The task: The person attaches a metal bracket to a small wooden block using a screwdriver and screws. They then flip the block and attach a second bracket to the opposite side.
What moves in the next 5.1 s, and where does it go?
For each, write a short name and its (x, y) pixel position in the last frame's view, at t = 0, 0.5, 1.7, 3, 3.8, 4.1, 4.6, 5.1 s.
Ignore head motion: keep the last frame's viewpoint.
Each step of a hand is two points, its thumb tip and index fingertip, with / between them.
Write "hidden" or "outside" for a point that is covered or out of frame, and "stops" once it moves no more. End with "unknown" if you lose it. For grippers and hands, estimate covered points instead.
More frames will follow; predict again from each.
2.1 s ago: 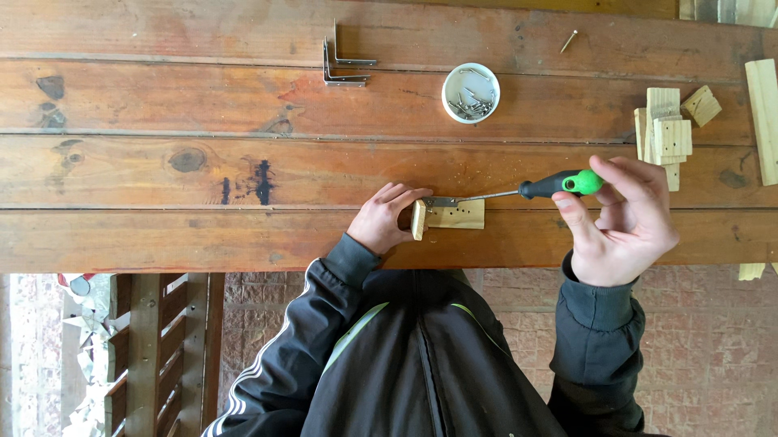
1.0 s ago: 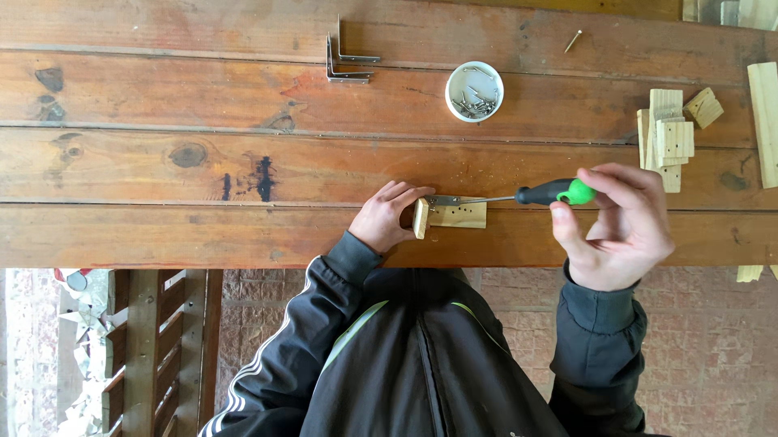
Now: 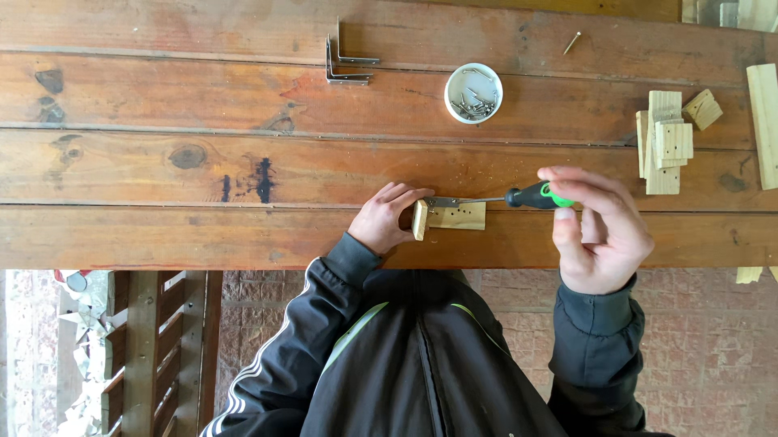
right hand: (564, 201)/(557, 188) (524, 204)/(556, 176) (533, 191)/(549, 167) (533, 197)/(585, 178) (542, 199)/(579, 179) (550, 200)/(570, 173) (532, 202)/(566, 184) (533, 205)/(559, 190)

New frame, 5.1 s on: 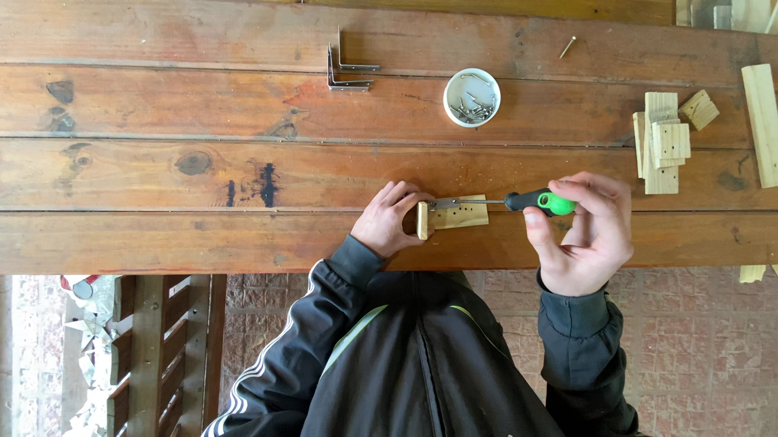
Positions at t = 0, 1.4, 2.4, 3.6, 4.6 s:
green and black screwdriver: (520, 202) (517, 199) (524, 210) (523, 221) (514, 223)
small metal screw: (457, 202) (462, 203) (467, 208) (472, 206) (475, 209)
right hand: (530, 204)/(556, 189) (530, 208)/(557, 181) (532, 220)/(562, 195) (526, 235)/(556, 215) (510, 230)/(528, 209)

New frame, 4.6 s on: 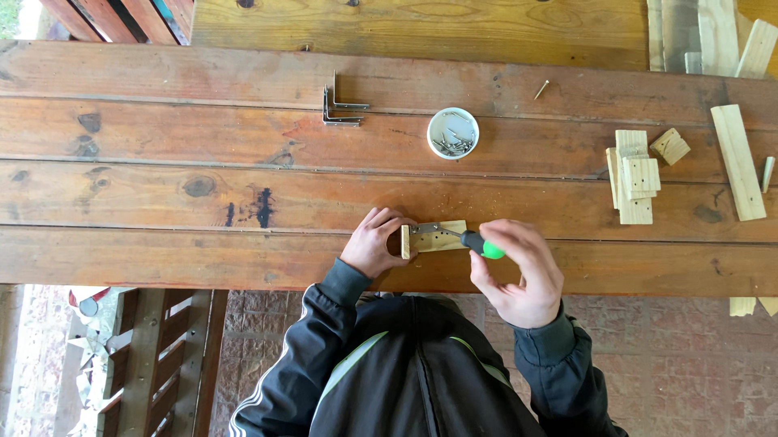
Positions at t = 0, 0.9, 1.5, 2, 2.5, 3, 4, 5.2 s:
green and black screwdriver: (472, 240) (484, 251) (476, 250) (476, 255) (479, 255) (472, 256) (476, 252) (504, 236)
right hand: (470, 247)/(483, 228) (489, 266)/(504, 247) (475, 258)/(491, 242) (476, 263)/(488, 252) (479, 272)/(506, 255) (470, 265)/(489, 255) (478, 260)/(497, 249) (520, 246)/(543, 230)

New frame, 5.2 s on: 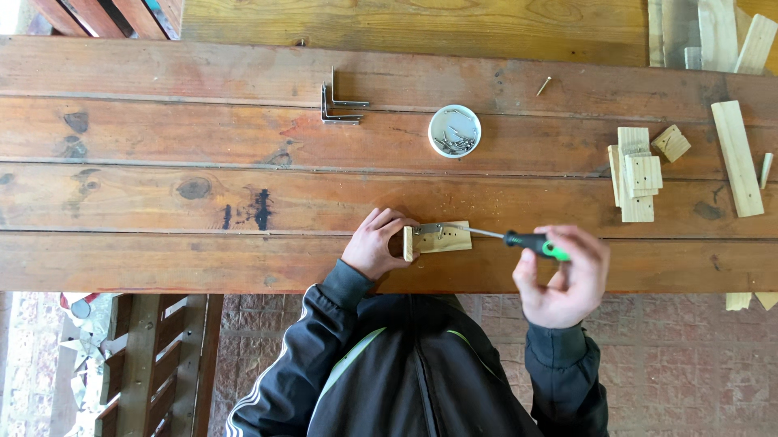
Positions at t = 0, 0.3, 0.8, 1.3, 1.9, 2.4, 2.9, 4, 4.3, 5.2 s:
green and black screwdriver: (514, 239) (528, 214) (502, 223) (494, 219) (494, 219) (494, 219) (494, 219) (494, 219) (494, 219) (502, 223)
small metal screw: (440, 231) (440, 231) (440, 231) (440, 231) (442, 234) (444, 235) (458, 164) hidden hidden hidden
right hand: (530, 248)/(553, 233) (551, 222)/(578, 215) (511, 233)/(522, 220) (459, 240)/(469, 231) (438, 239)/(449, 237) (444, 240)/(450, 237) (459, 173)/(466, 174) (491, 183)/(492, 180) (516, 227)/(523, 220) (511, 250)/(520, 231)

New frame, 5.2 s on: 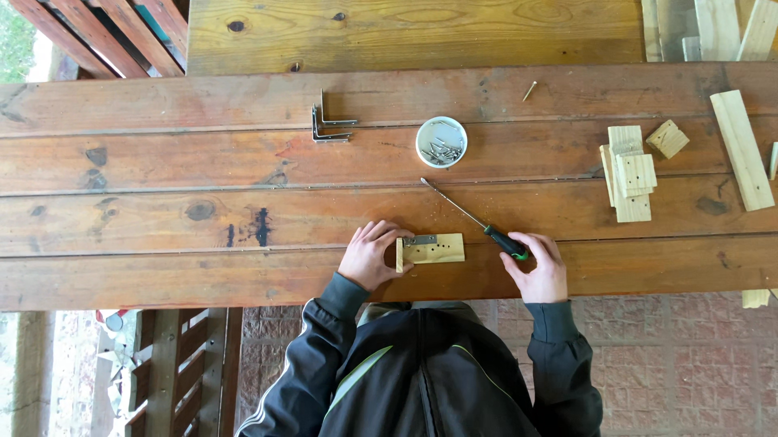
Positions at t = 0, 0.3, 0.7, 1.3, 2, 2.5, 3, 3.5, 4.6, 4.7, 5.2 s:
green and black screwdriver: (487, 229) (489, 230) (498, 232) (498, 234) (464, 237) (433, 234) (427, 236) (432, 247) (433, 249) (436, 247) (416, 258)
right hand: (503, 254)/(511, 235) (499, 252)/(508, 231) (510, 247)/(518, 232) (507, 229)/(512, 213) (459, 223)/(473, 206) (415, 230)/(427, 206) (411, 237)/(416, 212) (416, 252)/(414, 225) (417, 241)/(423, 210) (419, 237)/(425, 207) (425, 257)/(406, 235)

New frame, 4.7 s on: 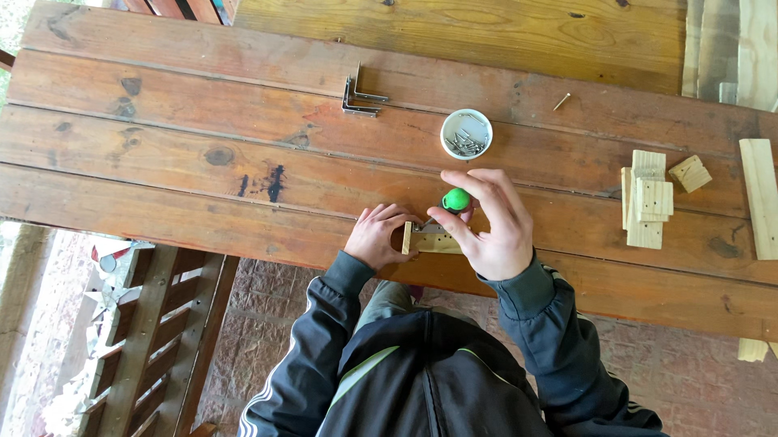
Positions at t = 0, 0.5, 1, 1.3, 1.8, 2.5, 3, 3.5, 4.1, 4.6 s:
green and black screwdriver: (451, 205) (430, 213) (445, 219) (442, 221) (442, 217) (445, 225) (433, 220) (428, 218) (442, 223) (445, 215)
right hand: (433, 204)/(445, 172) (436, 223)/(421, 196) (435, 237)/(444, 201) (434, 226)/(439, 206) (447, 224)/(438, 201) (433, 231)/(443, 215) (422, 226)/(425, 208) (421, 224)/(416, 207) (429, 226)/(434, 210) (435, 216)/(438, 198)

